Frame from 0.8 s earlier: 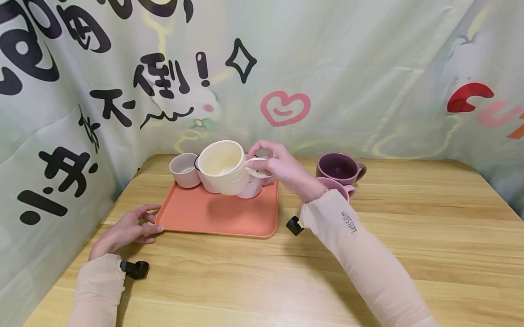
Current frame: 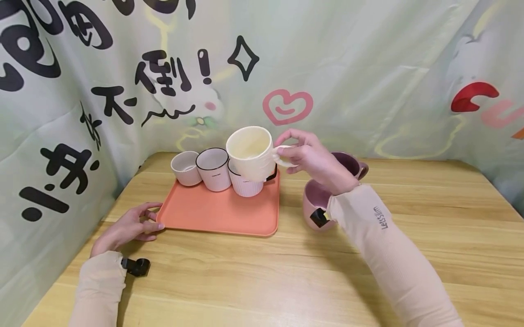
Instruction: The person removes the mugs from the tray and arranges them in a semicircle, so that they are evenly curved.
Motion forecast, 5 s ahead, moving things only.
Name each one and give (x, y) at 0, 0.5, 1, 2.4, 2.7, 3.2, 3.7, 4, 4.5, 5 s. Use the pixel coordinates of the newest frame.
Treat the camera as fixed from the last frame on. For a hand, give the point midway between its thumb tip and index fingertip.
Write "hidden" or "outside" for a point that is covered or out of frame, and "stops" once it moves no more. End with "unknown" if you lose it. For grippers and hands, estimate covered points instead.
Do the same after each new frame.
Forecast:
cream mug with ring handle: (251, 153) (265, 144) (285, 141) (338, 124) (351, 124) (365, 129) (368, 139) (365, 146) (361, 154) (361, 155)
right hand: (280, 149) (298, 139) (317, 137) (369, 128) (382, 128) (397, 132) (399, 143) (393, 151) (385, 161) (385, 166)

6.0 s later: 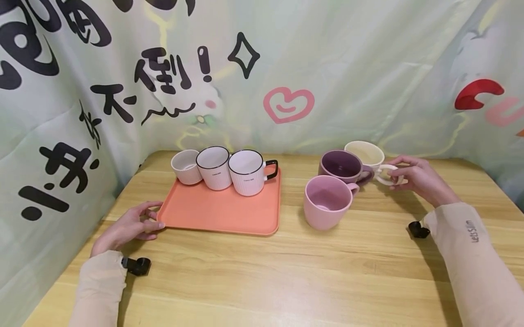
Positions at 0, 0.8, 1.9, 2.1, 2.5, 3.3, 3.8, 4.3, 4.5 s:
right hand: (392, 169) (392, 167) (400, 146) (391, 137) (371, 126) (332, 122) (308, 126) (291, 134) (284, 137)

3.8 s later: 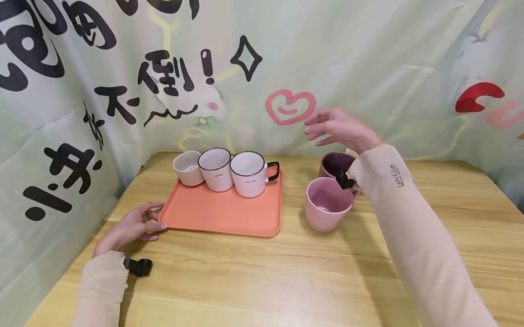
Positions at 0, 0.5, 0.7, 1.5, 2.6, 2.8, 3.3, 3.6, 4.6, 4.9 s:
white mug with black rim and handle: (249, 174) (249, 174) (249, 174) (249, 174) (251, 172) (250, 168) (247, 154) (247, 148) (275, 130) (289, 127)
right hand: (309, 128) (292, 135) (286, 139) (269, 147) (268, 161) (268, 157) (267, 146) (268, 140) (304, 125) (318, 126)

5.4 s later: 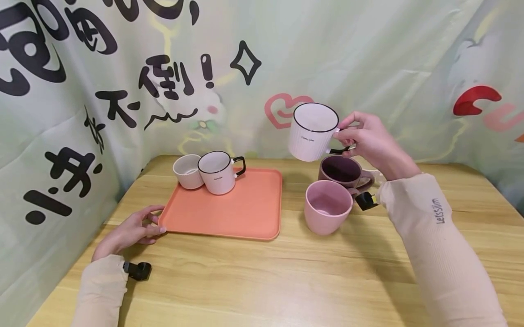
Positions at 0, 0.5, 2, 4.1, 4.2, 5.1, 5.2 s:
white mug with black rim and handle: (313, 132) (335, 129) (410, 135) (405, 169) stops
right hand: (342, 132) (365, 131) (440, 139) unknown

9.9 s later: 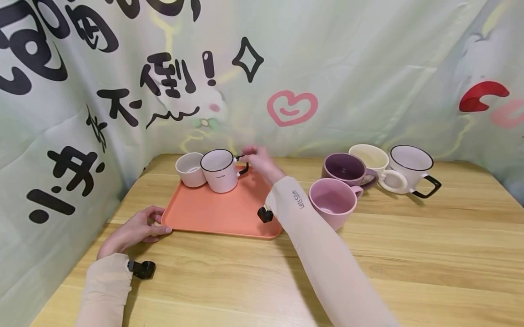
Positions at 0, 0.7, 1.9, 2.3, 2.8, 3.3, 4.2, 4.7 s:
white mug with black rim and handle: (219, 171) (224, 173) (231, 146) (243, 136) (264, 127) (283, 121) (324, 116) (353, 114)
right hand: (244, 155) (240, 168) (251, 142) (263, 132) (285, 124) (308, 121) (350, 116) (380, 115)

